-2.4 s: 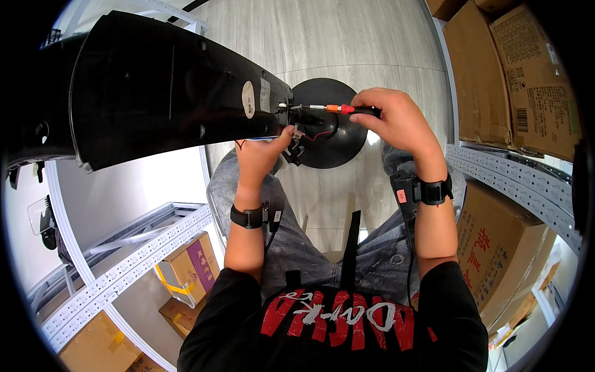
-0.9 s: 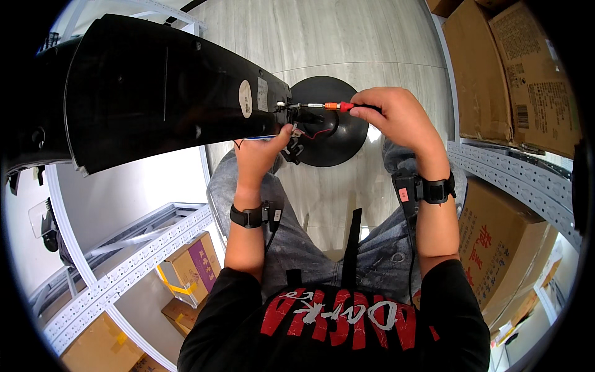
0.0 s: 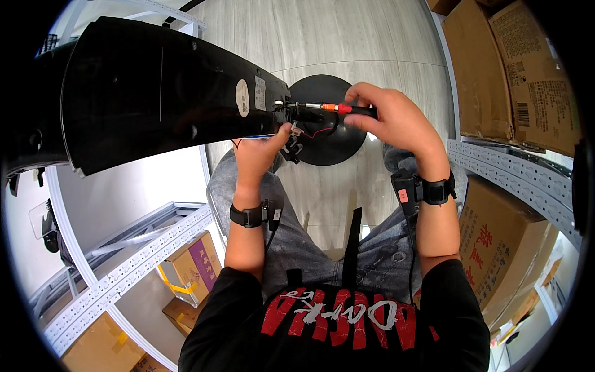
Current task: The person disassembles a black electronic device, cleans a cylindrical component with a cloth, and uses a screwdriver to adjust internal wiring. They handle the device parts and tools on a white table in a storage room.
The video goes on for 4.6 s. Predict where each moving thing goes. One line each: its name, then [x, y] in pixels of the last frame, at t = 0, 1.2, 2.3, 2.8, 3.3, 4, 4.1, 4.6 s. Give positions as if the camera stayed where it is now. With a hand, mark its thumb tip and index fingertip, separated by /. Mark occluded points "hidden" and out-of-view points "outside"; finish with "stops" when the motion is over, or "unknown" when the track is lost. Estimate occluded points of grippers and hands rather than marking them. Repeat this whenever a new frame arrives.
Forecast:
black pedestal fan body: [157, 95] [156, 95] [156, 89] [160, 87] stops
left hand: [289, 127]/[278, 124] [289, 126]/[279, 125] [275, 121]/[265, 113] stops
right hand: [352, 116]/[358, 108] [351, 118]/[358, 109] [341, 107]/[348, 107] [349, 108]/[350, 100] stops

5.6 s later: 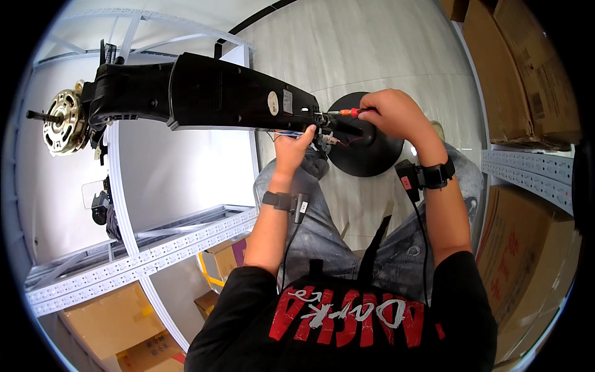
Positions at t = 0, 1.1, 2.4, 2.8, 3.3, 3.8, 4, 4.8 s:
black pedestal fan body: [221, 94] [216, 94] [204, 100] [203, 98] [204, 99] [207, 100] stops
left hand: [314, 128]/[306, 121] [312, 126]/[303, 119] [303, 126]/[296, 118] [302, 127]/[294, 118] [303, 127]/[295, 117] [306, 127]/[298, 118] [307, 127]/[300, 118] [308, 127]/[301, 123]

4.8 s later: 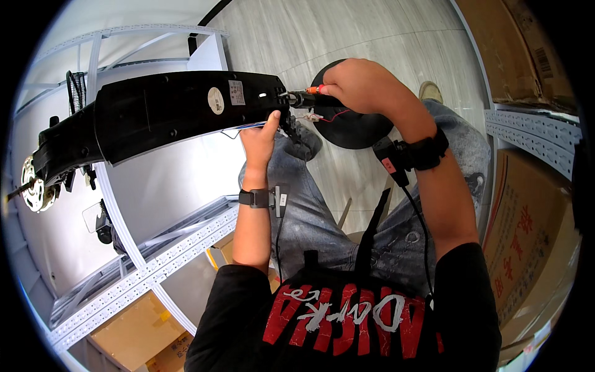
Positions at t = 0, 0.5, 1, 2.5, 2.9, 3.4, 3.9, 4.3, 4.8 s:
black pedestal fan body: [169, 109] [169, 108] [172, 107] [173, 102] [181, 98] [186, 96] stops
right hand: [326, 89]/[339, 90] [328, 94]/[339, 88] [327, 104]/[338, 96] [334, 93]/[341, 84] [339, 93]/[344, 83] [339, 95]/[341, 85] [336, 92]/[341, 82] stops

